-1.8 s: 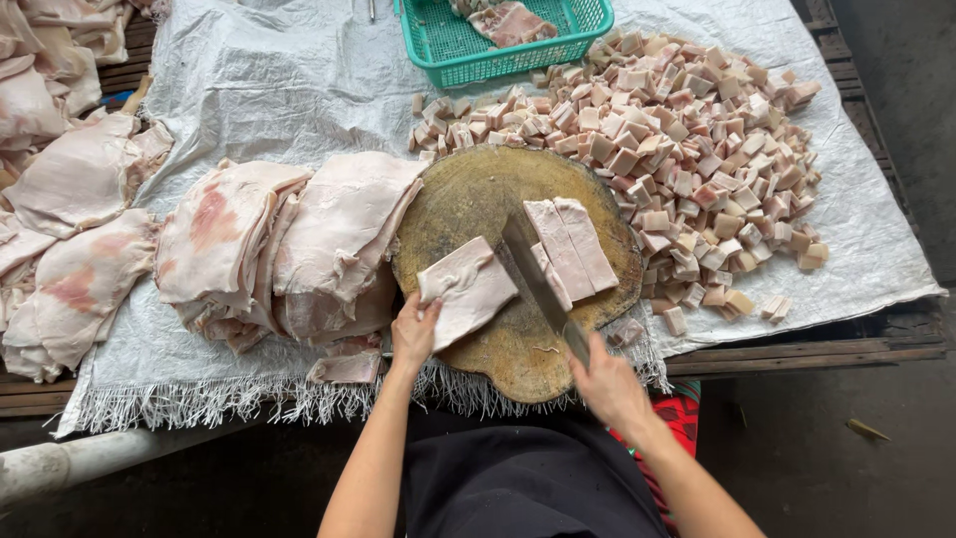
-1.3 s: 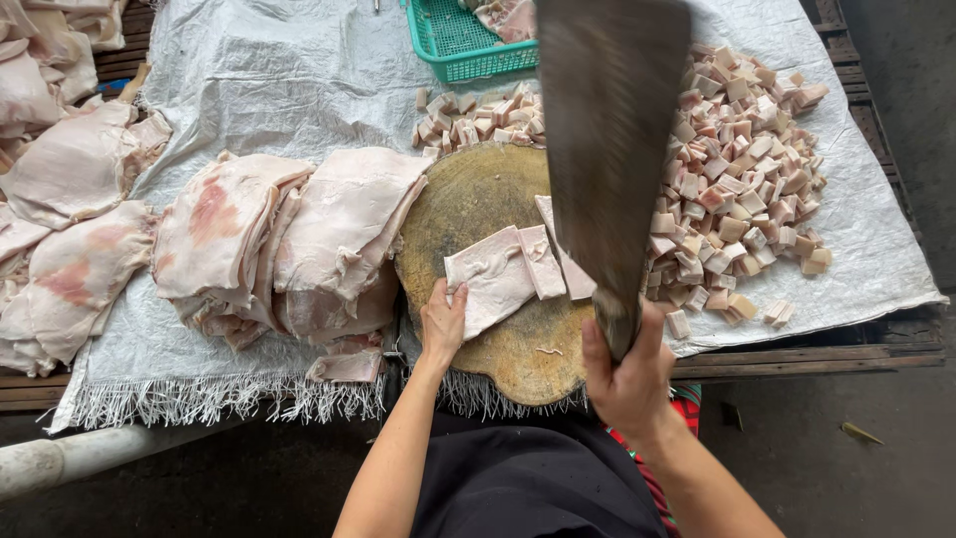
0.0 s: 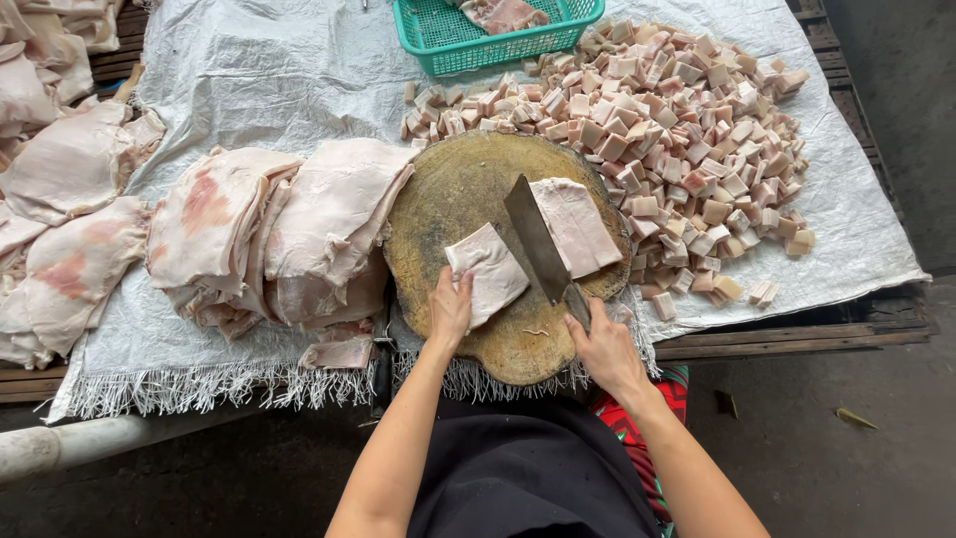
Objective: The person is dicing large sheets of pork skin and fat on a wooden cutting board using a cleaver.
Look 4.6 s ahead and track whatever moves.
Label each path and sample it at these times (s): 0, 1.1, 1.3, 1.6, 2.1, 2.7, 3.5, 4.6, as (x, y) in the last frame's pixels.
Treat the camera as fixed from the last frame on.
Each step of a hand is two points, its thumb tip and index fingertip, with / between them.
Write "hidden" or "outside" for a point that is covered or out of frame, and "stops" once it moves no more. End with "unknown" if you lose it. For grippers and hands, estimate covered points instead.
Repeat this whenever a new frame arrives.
steel cleaver: (544, 254) (485, 238) (474, 213) (458, 193) (511, 205) (502, 280) (491, 266) (456, 216)
small slab of pork skin: (487, 273) (482, 289) (480, 293) (478, 295) (485, 283) (485, 296) (486, 284) (482, 295)
left hand: (469, 271)/(458, 275) (456, 232)/(471, 229) (456, 235)/(471, 229) (471, 252)/(470, 233) (458, 268)/(465, 254) (449, 269)/(460, 254) (458, 252)/(453, 248) (478, 279)/(466, 264)
right hand: (568, 316)/(582, 308) (512, 297)/(530, 289) (501, 275)/(517, 268) (485, 250)/(499, 241) (537, 268)/(550, 262) (537, 340)/(553, 320) (526, 325)/(537, 308) (485, 275)/(499, 270)

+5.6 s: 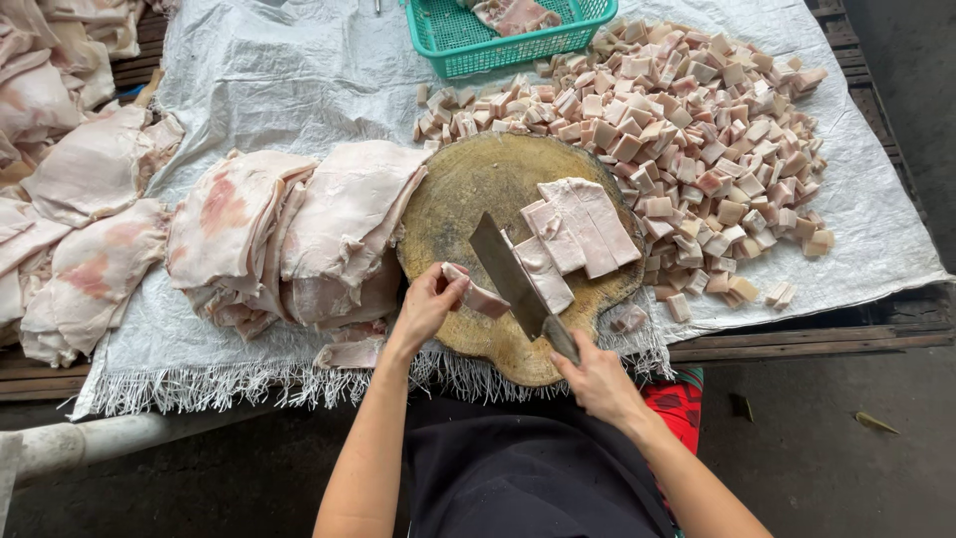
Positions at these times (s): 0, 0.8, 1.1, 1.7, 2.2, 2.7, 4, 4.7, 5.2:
steel cleaver: (517, 290) (555, 287) (509, 302) (640, 259) (636, 255) (611, 173) (618, 224) (590, 200) (560, 226)
long strip of pork skin: hidden hidden hidden (434, 267) (553, 250) (545, 252) (539, 257) stops
ragged-ended strip of pork skin: (612, 224) (527, 255) (477, 276) (480, 267) stops
left hand: (461, 279)/(463, 275) (517, 286)/(505, 249) (457, 281)/(436, 258) (436, 270)/(422, 251) (515, 253)/(510, 245) (508, 261)/(495, 257) (505, 255)/(498, 252) stops
right hand: (556, 352)/(564, 334) (584, 361)/(585, 339) (540, 368)/(552, 347) (643, 333)/(661, 328) (638, 329)/(658, 319) (620, 280)/(639, 266) (629, 294)/(636, 302) (613, 277)/(625, 272) (589, 292)/(606, 284)

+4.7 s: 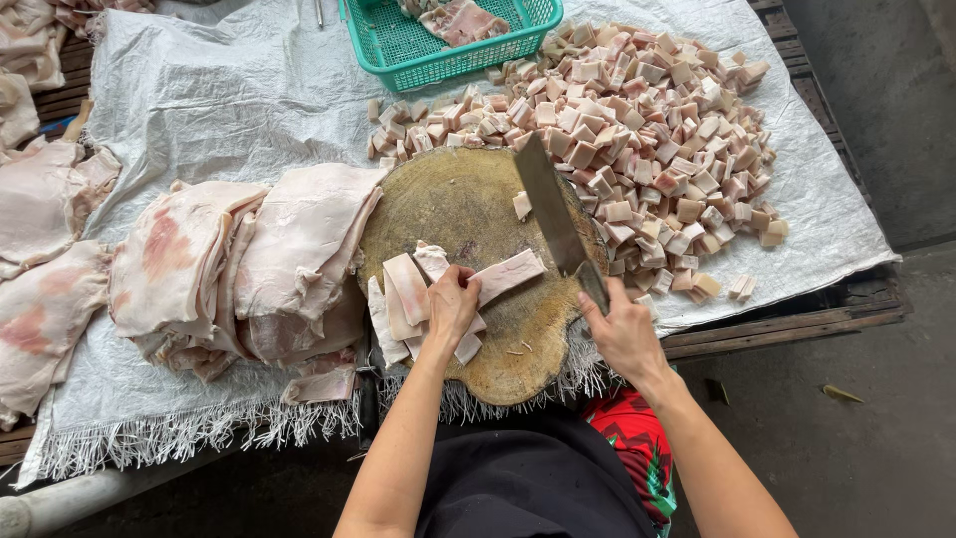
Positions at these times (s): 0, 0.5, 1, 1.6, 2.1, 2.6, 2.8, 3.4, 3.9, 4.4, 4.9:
steel cleaver: (554, 218) (527, 244) (541, 198) (533, 190) (528, 263) (522, 226) (513, 262) (529, 308) (569, 243) (569, 247) (528, 225)
long strip of pork skin: (502, 276) (502, 275) (514, 273) (519, 266) (506, 275) (520, 277) (515, 277) hidden hidden hidden hidden
ragged-ended strip of pork skin: (451, 290) (451, 290) (451, 290) (451, 290) (451, 290) (451, 290) (451, 290) (454, 285) (451, 271) (506, 274) (503, 274)
left hand: (477, 277)/(470, 274) (479, 275)/(473, 270) (494, 271)/(490, 268) (501, 267)/(497, 265) (493, 269)/(488, 265) (485, 264)/(486, 258) (499, 275)/(495, 266) (466, 297)/(438, 288) (483, 290)/(472, 279) (483, 282)/(471, 274) (476, 288)/(466, 283)
right hand: (583, 296)/(594, 288) (561, 309)/(577, 299) (562, 299)/(577, 292) (568, 292)/(584, 277) (560, 332)/(577, 326) (553, 322)/(572, 310) (546, 329)/(566, 323) (569, 370)/(584, 358) (597, 310)/(617, 308) (593, 316)/(613, 310) (559, 312)/(575, 300)

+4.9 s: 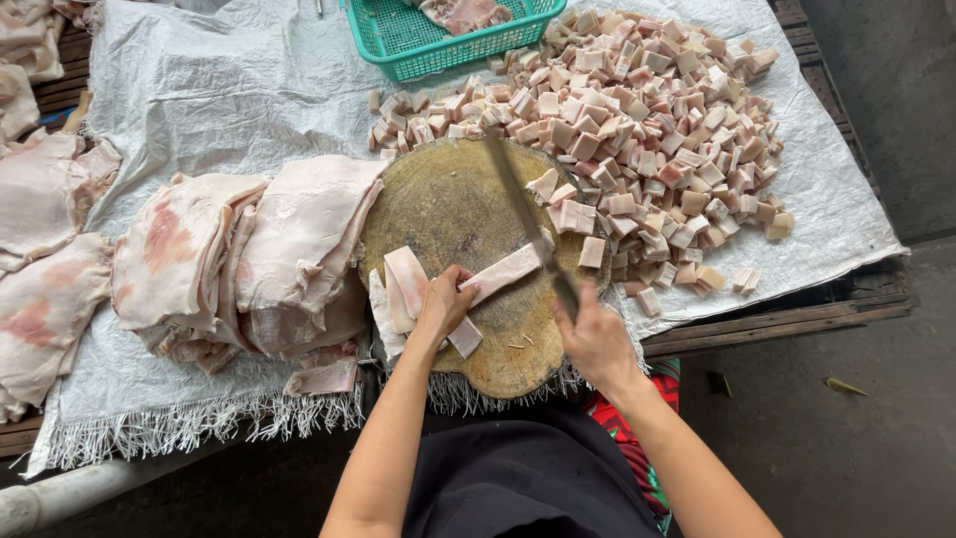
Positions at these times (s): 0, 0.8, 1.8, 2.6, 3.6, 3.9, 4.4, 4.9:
steel cleaver: (529, 221) (526, 256) (538, 250) (533, 239) (555, 261) (555, 257) (517, 256) (523, 189)
strip of pork skin: (457, 326) (457, 326) (457, 326) (457, 326) (505, 260) (508, 282) (501, 283) (497, 276)
left hand: (476, 285)/(466, 279) (482, 282)/(475, 273) (484, 277)/(480, 274) (470, 269)/(467, 256) (494, 275)/(487, 275) (487, 289)/(475, 276) (473, 289)/(469, 288) (478, 276)/(475, 277)
right hand: (559, 308)/(576, 296) (550, 315)/(571, 309) (566, 323)/(578, 321) (563, 323)/(574, 321) (583, 338)/(601, 322) (580, 329)/(596, 315) (547, 327)/(567, 315) (556, 308)/(571, 291)

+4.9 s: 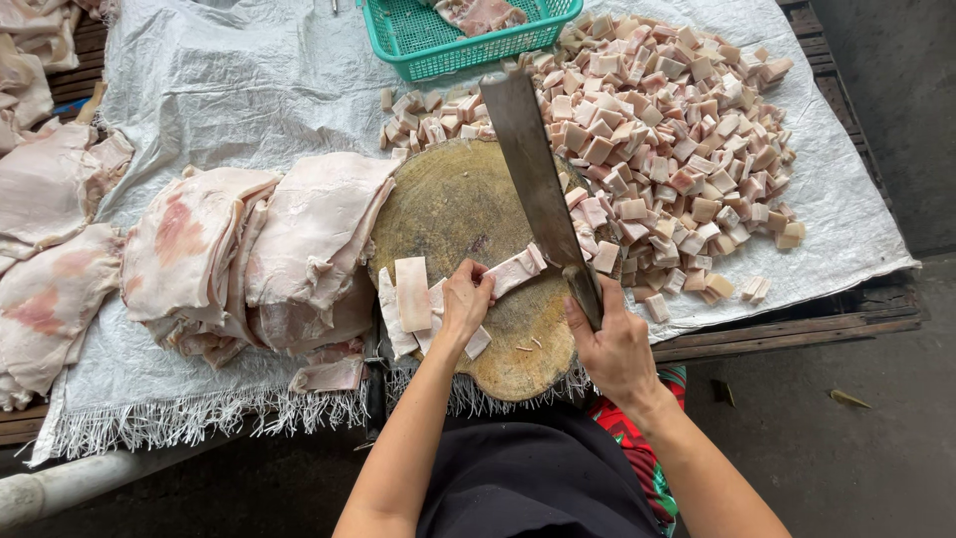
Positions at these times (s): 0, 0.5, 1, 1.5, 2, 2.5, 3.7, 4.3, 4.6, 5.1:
steel cleaver: (541, 187) (534, 250) (510, 270) (523, 275) (560, 268) (556, 260) (520, 272) (527, 204) (522, 277) (508, 259)
strip of pork skin: (460, 318) (460, 318) (460, 318) (460, 318) (477, 323) (494, 268) (502, 281) (504, 280) (495, 284) (504, 283)
left hand: (490, 273)/(487, 274) (488, 274)/(487, 271) (490, 277)/(485, 274) (444, 279)/(436, 258) (481, 305)/(476, 294) (473, 275)/(462, 267) (482, 274)/(477, 271) (489, 278)/(486, 273) (484, 278)/(481, 275) (475, 274)/(472, 264)
right hand: (570, 306)/(585, 290) (568, 323)/(581, 315) (537, 338)/(559, 327) (568, 358)/(579, 346) (589, 340)/(606, 329) (583, 330)/(596, 327) (548, 329)/(568, 324) (552, 321)/(568, 306) (557, 343)/(573, 334) (540, 335)/(556, 326)

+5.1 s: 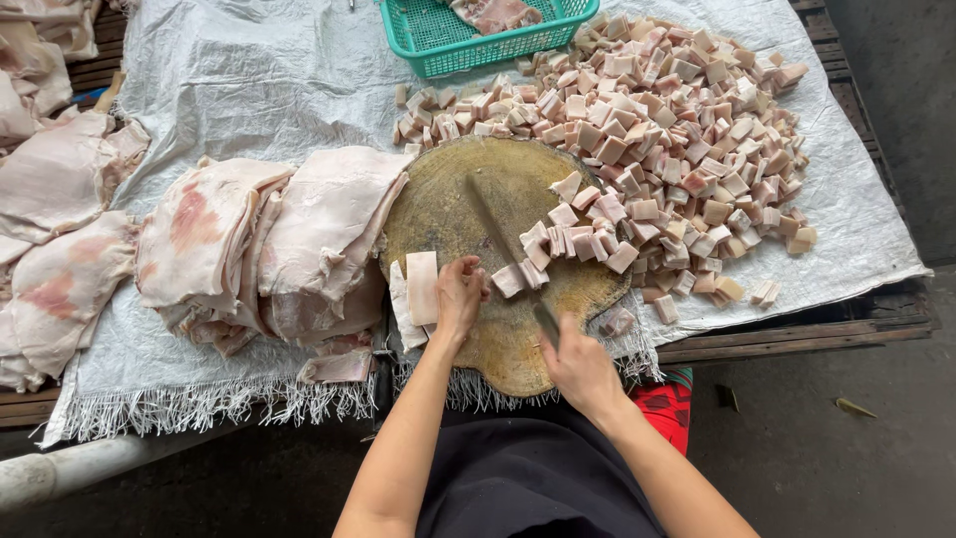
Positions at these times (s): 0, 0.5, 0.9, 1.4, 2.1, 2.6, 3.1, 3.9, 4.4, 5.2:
steel cleaver: (512, 257) (551, 238) (519, 303) (557, 257) (542, 194) (548, 257) (547, 206) (518, 212) (526, 236) (539, 247)
wide strip of pork skin: (423, 287) (423, 287) (422, 286) (499, 264) (502, 282) (498, 288) (501, 285) (506, 273) (502, 274) (485, 274)
left hand: (479, 272)/(476, 262) (496, 275)/(494, 259) (443, 301)/(405, 267) (486, 270)/(492, 261) (474, 286)/(471, 284) (471, 289)/(467, 286) (472, 290)/(468, 289) (483, 274)/(480, 273) (486, 273)/(483, 267) (480, 270)/(476, 263)
right hand: (543, 333)/(559, 325) (572, 324)/(581, 327) (565, 361)/(582, 351) (587, 326)/(603, 310) (570, 313)/(586, 295) (574, 321)/(579, 328) (567, 314)/(581, 306) (545, 309)/(561, 298) (556, 314)/(571, 308) (568, 320)/(574, 324)

